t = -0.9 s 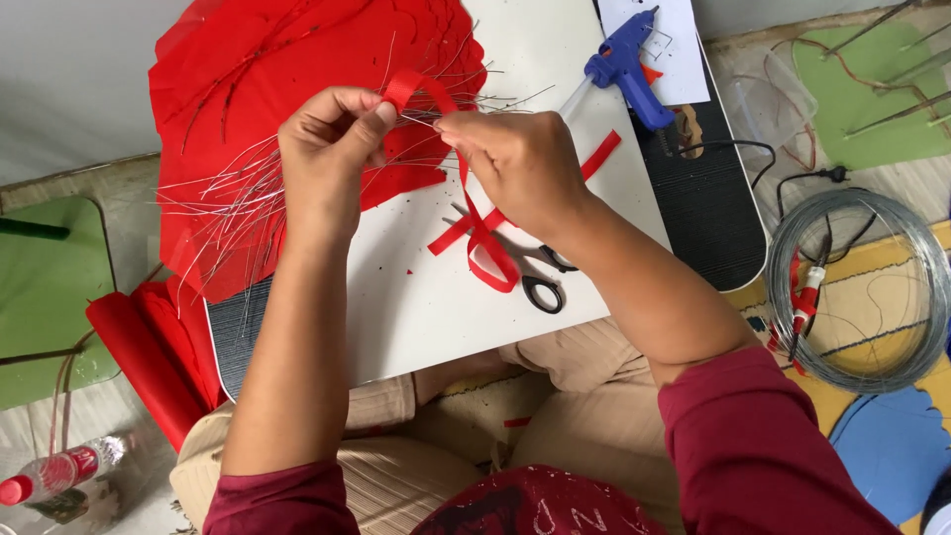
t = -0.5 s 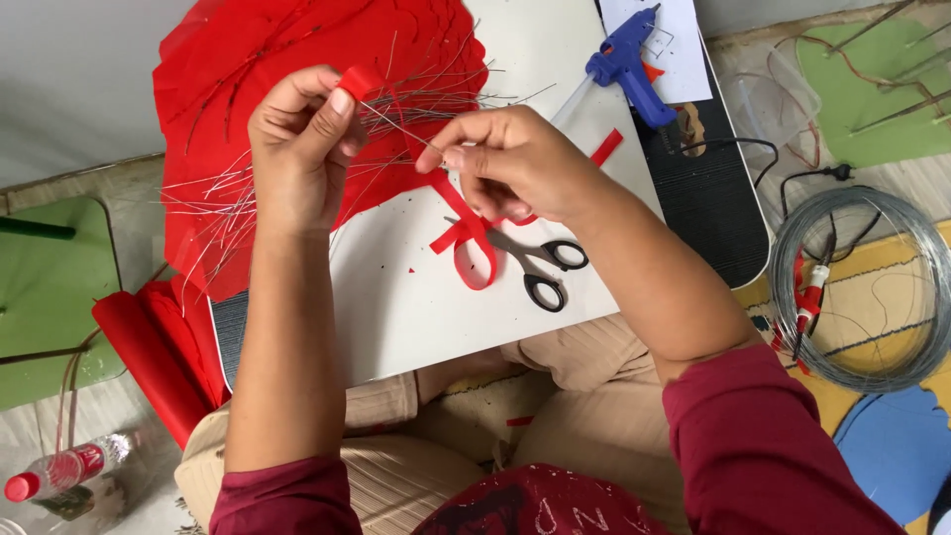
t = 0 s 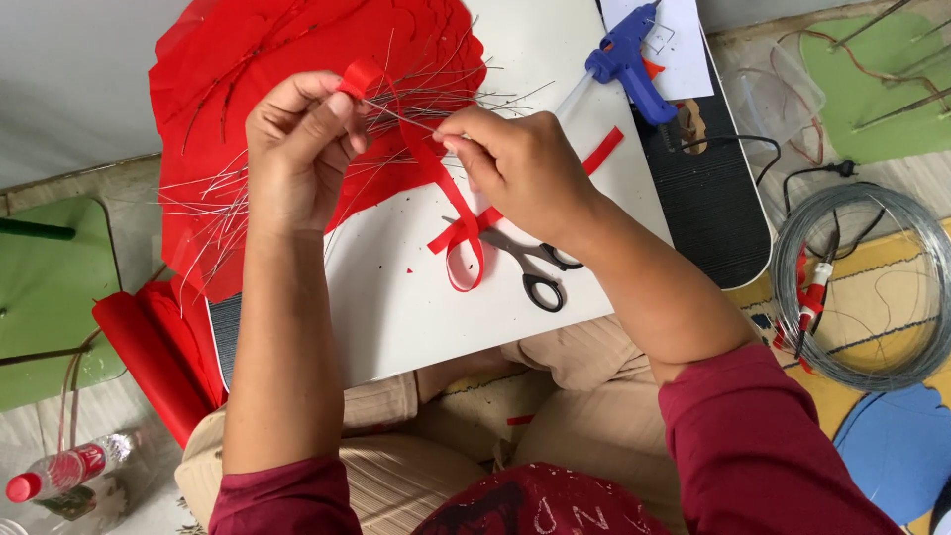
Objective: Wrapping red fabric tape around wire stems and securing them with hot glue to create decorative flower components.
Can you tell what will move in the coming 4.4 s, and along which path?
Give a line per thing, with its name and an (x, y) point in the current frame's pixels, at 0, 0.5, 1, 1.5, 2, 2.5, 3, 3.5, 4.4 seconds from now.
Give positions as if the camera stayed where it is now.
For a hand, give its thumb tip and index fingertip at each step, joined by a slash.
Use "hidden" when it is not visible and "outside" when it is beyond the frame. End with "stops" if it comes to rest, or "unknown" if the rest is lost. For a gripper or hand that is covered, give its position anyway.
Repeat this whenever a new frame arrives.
long red fabric tape strip: (467, 226) (468, 235) (425, 256) (421, 259) (432, 271) (424, 267) (410, 331) (423, 342) (424, 342)
thin wire stem: (429, 131) (418, 151) (413, 224) (443, 259) (447, 272) (436, 223) (421, 223) (439, 217) (465, 217)
left hand: (346, 100)/(344, 89) (357, 110)/(357, 102) (292, 119)/(281, 119) (291, 84)/(283, 74) (363, 134)/(363, 126) (352, 107)/(354, 110) (341, 102)/(338, 103) (351, 116)/(348, 113) (358, 110)/(356, 108)
right hand: (454, 140)/(444, 139) (431, 161)/(410, 181) (436, 228)/(420, 261) (493, 298)/(486, 326) (511, 328)/(497, 330) (441, 156)/(407, 50) (478, 380)/(488, 363) (393, 179)/(398, 204) (527, 60)/(540, 40)

